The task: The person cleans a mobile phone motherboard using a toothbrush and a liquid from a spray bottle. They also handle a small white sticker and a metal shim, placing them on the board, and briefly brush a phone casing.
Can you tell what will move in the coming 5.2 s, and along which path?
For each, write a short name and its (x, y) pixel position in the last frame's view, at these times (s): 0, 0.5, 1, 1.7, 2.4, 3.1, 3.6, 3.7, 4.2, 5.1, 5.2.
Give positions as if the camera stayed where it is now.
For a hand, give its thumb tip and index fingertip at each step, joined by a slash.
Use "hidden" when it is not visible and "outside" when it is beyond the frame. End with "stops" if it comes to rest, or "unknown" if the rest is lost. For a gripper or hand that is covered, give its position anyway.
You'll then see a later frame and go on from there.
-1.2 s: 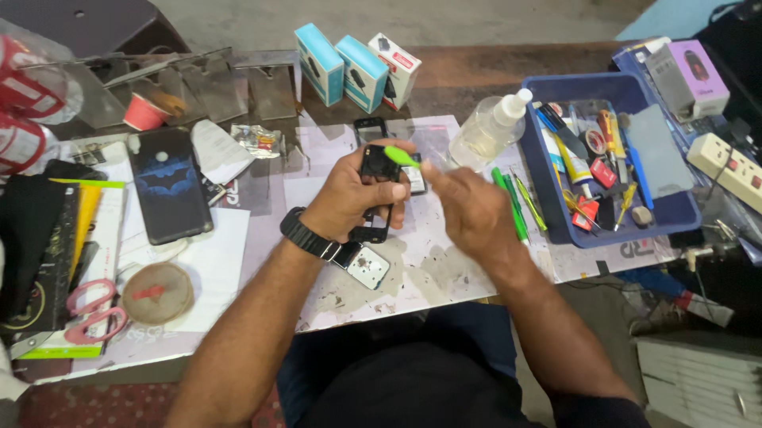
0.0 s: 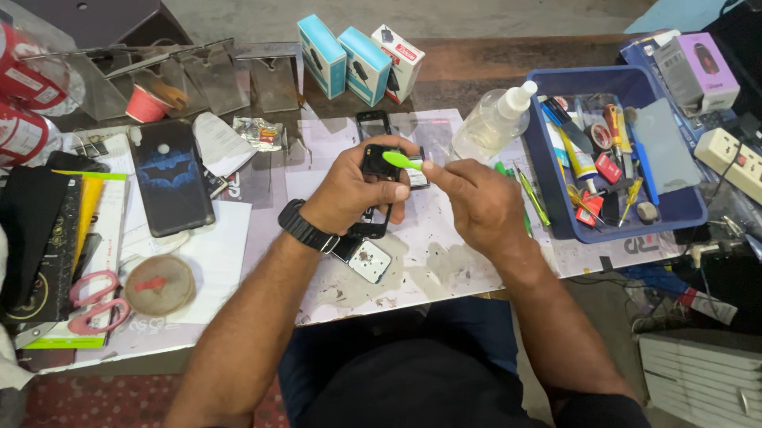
black phone casing frame: (375, 191) (377, 189) (375, 197) (378, 197) (377, 193) (329, 196) (420, 181) stops
green and purple toothbrush: (438, 174) (434, 170) (420, 165) (422, 167) (414, 173) (437, 229) (477, 218) stops
left hand: (406, 192)/(414, 152) (408, 188)/(413, 154) (402, 187)/(412, 153) (403, 186)/(415, 156) (403, 181)/(406, 148) (340, 165)/(317, 146) (404, 347)/(396, 350) (390, 339)/(382, 343) (403, 338)/(398, 342) (443, 329)/(437, 330) (445, 331)/(439, 332)
right hand: (452, 178)/(431, 160) (447, 177)/(432, 160) (433, 172)/(414, 157) (431, 173)/(413, 159) (420, 169)/(406, 158) (430, 231)/(429, 228) (447, 259)/(444, 252) (458, 279)/(454, 271) (478, 351)/(478, 343) (435, 308)/(430, 295) (438, 307)/(433, 293)

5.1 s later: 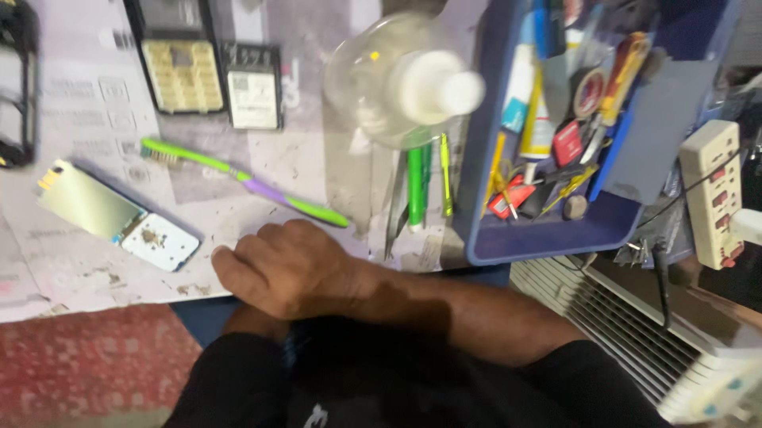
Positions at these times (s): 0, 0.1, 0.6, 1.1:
left hand: (326, 218)/(320, 216) (329, 220)/(322, 218) (331, 235)/(325, 230) (296, 330)/(288, 319)
right hand: (236, 268)/(224, 252) (237, 271)/(228, 252) (220, 253)/(214, 246) (278, 329)/(277, 329)

